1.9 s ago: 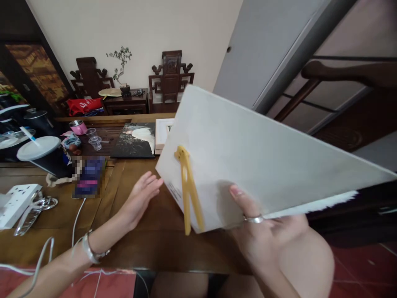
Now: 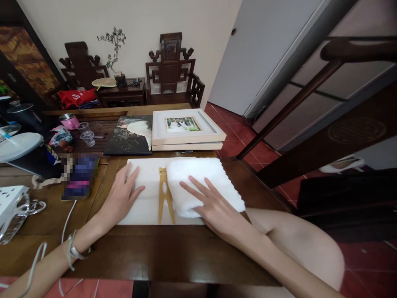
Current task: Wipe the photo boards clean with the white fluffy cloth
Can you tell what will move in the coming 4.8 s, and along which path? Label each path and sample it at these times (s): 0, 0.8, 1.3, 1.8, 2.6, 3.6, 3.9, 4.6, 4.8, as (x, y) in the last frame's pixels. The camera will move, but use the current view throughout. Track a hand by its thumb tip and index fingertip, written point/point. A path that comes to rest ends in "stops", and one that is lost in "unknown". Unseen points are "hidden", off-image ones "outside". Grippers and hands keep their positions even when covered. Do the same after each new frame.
white fluffy cloth: (202, 187) (211, 206) (205, 187) (197, 165) (199, 182) (179, 184) (180, 199) (169, 191) (167, 172)
right hand: (201, 207)/(196, 216) (201, 227)/(200, 237) (203, 207)/(195, 213) (206, 185)/(183, 184) (203, 204)/(183, 201) (166, 210)/(163, 210) (166, 225)/(165, 228) (159, 215)/(153, 212) (155, 196)/(148, 190)

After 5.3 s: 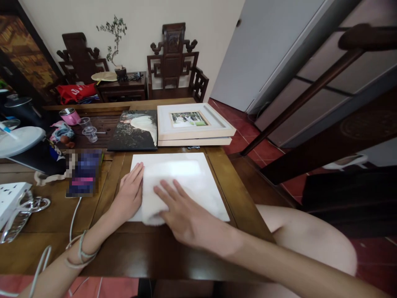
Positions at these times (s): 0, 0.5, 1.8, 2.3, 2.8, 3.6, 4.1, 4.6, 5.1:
white fluffy cloth: (177, 193) (165, 204) (218, 203) (212, 185) (206, 166) (204, 160) (230, 193) (207, 168) (208, 166)
left hand: (143, 184)/(149, 167) (129, 172)/(135, 160) (146, 184)/(145, 167) stops
right hand: (166, 219)/(162, 215) (154, 233)/(153, 229) (227, 233)/(214, 239) (211, 214)/(207, 219) (204, 188)/(196, 188) (204, 180)/(194, 179) (225, 216)/(221, 225) (207, 187)/(197, 191) (219, 186)/(195, 187)

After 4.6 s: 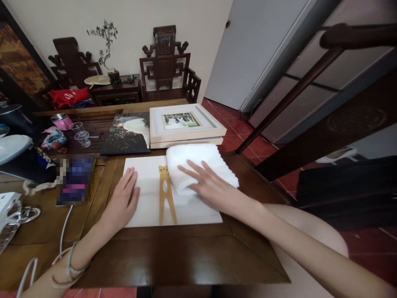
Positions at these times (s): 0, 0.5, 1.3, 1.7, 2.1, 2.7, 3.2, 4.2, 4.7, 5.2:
white fluffy cloth: (198, 169) (200, 167) (206, 187) (200, 171) (212, 205) (210, 204) (188, 171) (188, 209) (176, 171) (175, 193)
right hand: (199, 189)/(189, 193) (211, 187)/(188, 189) (209, 210)/(197, 215) (207, 192)/(188, 193) (213, 230)/(204, 240) (211, 233)/(205, 243) (185, 196)/(169, 190) (174, 241)/(174, 242) (166, 195)/(158, 192) (166, 223)/(161, 221)

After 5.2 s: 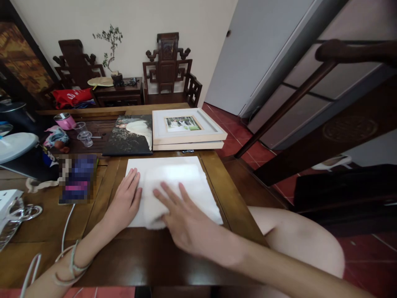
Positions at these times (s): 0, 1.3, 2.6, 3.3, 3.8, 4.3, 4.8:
white fluffy cloth: (177, 195) (175, 208) (162, 185) (148, 163) (197, 171) (199, 169) (215, 199)
left hand: (141, 189)/(142, 173) (138, 190)/(142, 173) (130, 180)/(133, 167) (142, 189)/(146, 176) stops
right hand: (168, 223)/(163, 222) (161, 244)/(162, 239) (148, 216)/(145, 209) (139, 170)/(136, 177) (204, 190)/(183, 188) (203, 192)/(189, 192) (219, 228)/(206, 232)

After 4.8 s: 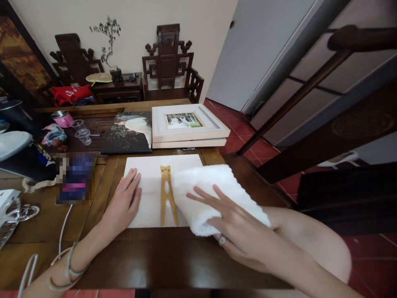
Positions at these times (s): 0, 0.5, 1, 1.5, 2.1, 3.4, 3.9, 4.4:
white fluffy cloth: (216, 199) (197, 160) (210, 201) (209, 197) (188, 171) (174, 184) (181, 221) (166, 183)
right hand: (220, 229)/(207, 233) (194, 176)/(183, 178) (203, 233)/(206, 240) (193, 231)/(200, 234) (169, 192)/(165, 186) (161, 212)/(154, 206) (161, 260)/(167, 261) (145, 214)/(145, 207)

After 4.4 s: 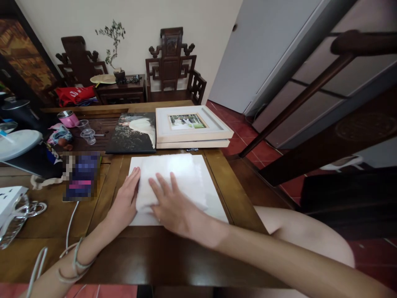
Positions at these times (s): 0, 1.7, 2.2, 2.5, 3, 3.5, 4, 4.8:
white fluffy cloth: (171, 182) (161, 163) (212, 186) (210, 187) (215, 199) (201, 162) (222, 216) (229, 230)
right hand: (150, 212)/(150, 206) (140, 161)/(147, 171) (202, 209)/(200, 214) (203, 215)/(203, 220) (215, 226)/(212, 236) (194, 176)/(189, 178) (231, 249)/(224, 262) (235, 267)/(228, 284)

